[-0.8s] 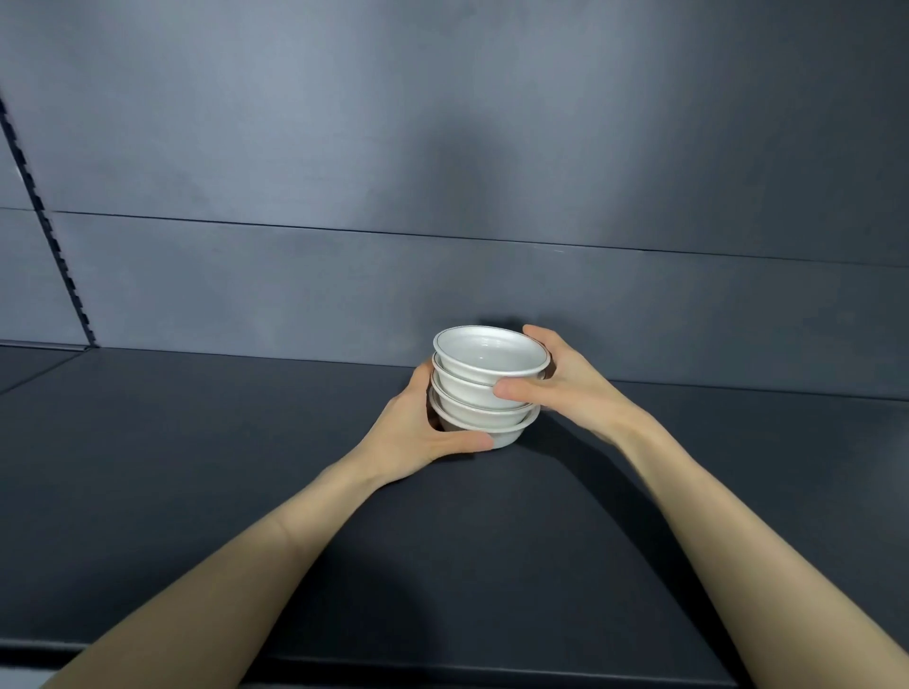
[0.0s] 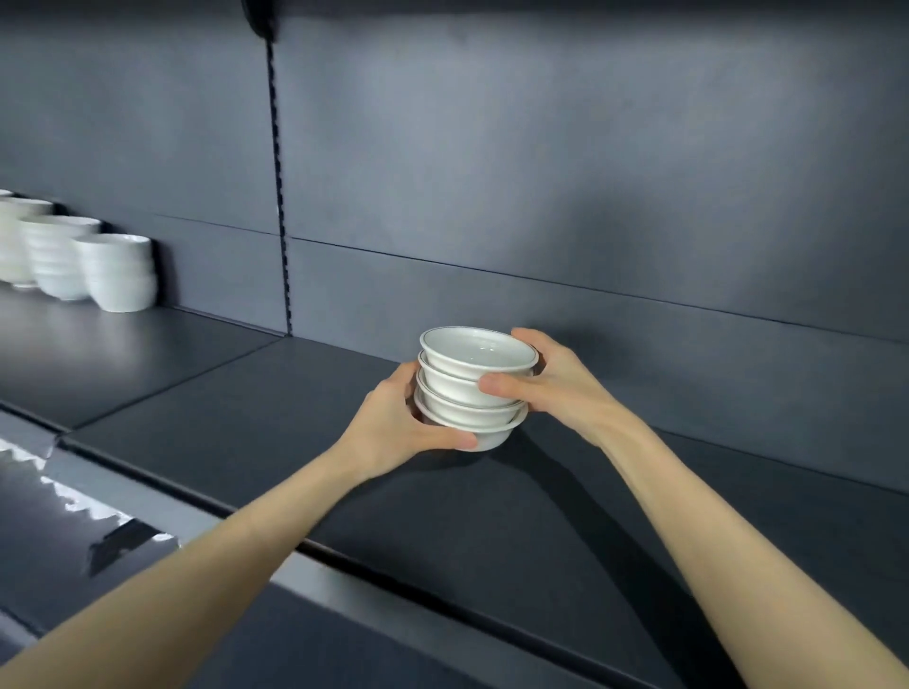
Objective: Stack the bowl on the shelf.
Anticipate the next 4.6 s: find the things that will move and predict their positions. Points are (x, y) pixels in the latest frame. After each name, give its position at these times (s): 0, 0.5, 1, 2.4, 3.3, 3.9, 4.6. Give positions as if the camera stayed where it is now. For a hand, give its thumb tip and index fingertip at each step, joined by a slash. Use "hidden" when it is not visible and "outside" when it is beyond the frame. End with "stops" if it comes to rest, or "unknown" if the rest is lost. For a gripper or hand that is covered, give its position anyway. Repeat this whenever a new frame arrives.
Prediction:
stack of small white bowls: (473, 386) (92, 378) outside (113, 295) (139, 283) stops
left hand: (478, 443)/(452, 369) (85, 446)/(84, 360) outside (88, 321)/(128, 288) (127, 310)/(132, 291) (132, 307)/(136, 289) (134, 306)/(148, 298)
right hand: (482, 384)/(496, 348) (79, 375)/(124, 343) outside/(17, 271) (94, 286)/(148, 272) (125, 284)/(158, 268) (107, 275)/(179, 265) (131, 282)/(154, 264)

